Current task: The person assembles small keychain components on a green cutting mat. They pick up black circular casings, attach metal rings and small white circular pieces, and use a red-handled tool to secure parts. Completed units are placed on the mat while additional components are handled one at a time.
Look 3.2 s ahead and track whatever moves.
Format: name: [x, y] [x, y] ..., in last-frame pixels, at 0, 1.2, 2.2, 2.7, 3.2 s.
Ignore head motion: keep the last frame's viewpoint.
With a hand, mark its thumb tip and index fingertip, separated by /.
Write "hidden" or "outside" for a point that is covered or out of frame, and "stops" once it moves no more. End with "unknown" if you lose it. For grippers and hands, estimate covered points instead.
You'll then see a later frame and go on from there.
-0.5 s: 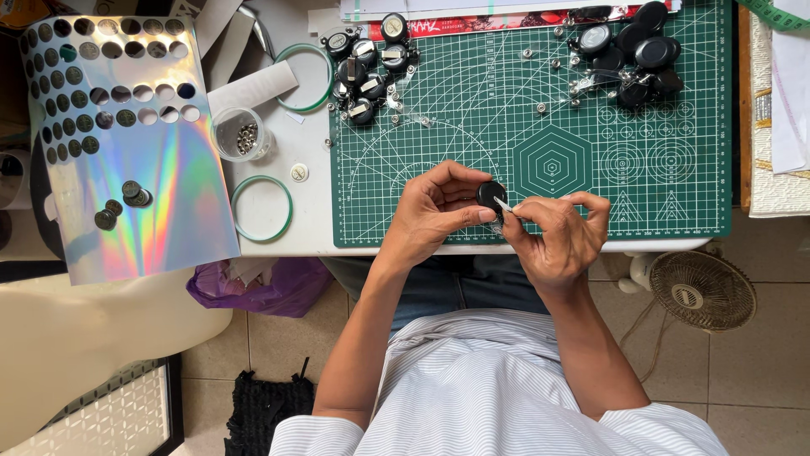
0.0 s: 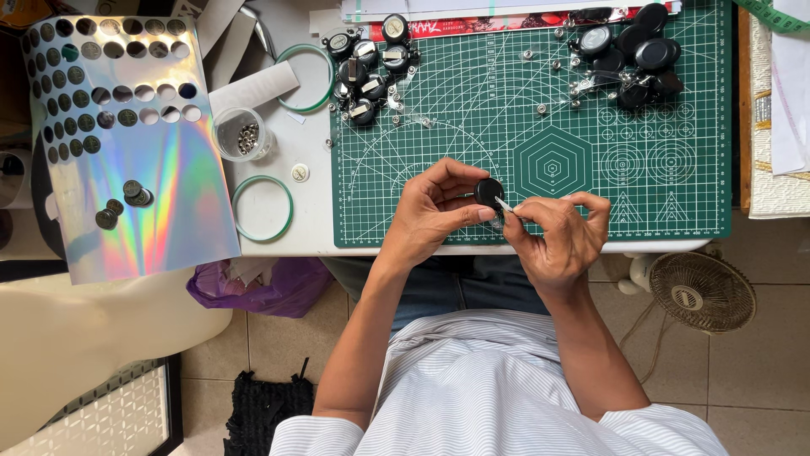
black round badge reel: [489, 193] [481, 186] [472, 177] [505, 186] [523, 171]
small thin metal blade: [506, 206] [499, 210] [537, 200] [599, 210] [587, 308]
small translucent round sticker: hidden hidden [522, 189] [581, 198] [569, 296]
left hand: [491, 213]/[485, 178] [486, 208]/[478, 171] [476, 200]/[465, 163] [511, 218]/[507, 185] [539, 331]/[532, 311]
right hand: [501, 212]/[522, 210] [494, 213]/[516, 210] [523, 196]/[542, 198] [587, 203]/[587, 200] [581, 309]/[586, 298]

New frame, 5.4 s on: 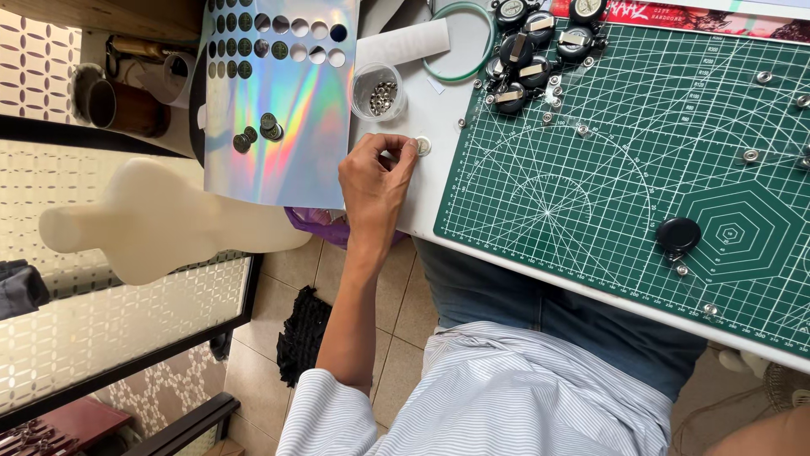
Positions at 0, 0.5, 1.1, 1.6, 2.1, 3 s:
left hand: [415, 142]/[408, 144] [424, 144]/[413, 145] [423, 140]/[409, 138] [421, 147]/[408, 134] [428, 152]/[424, 140] [422, 153]/[419, 142]
right hand: [786, 276]/[796, 269] [797, 274]/[801, 267] outside outside outside outside

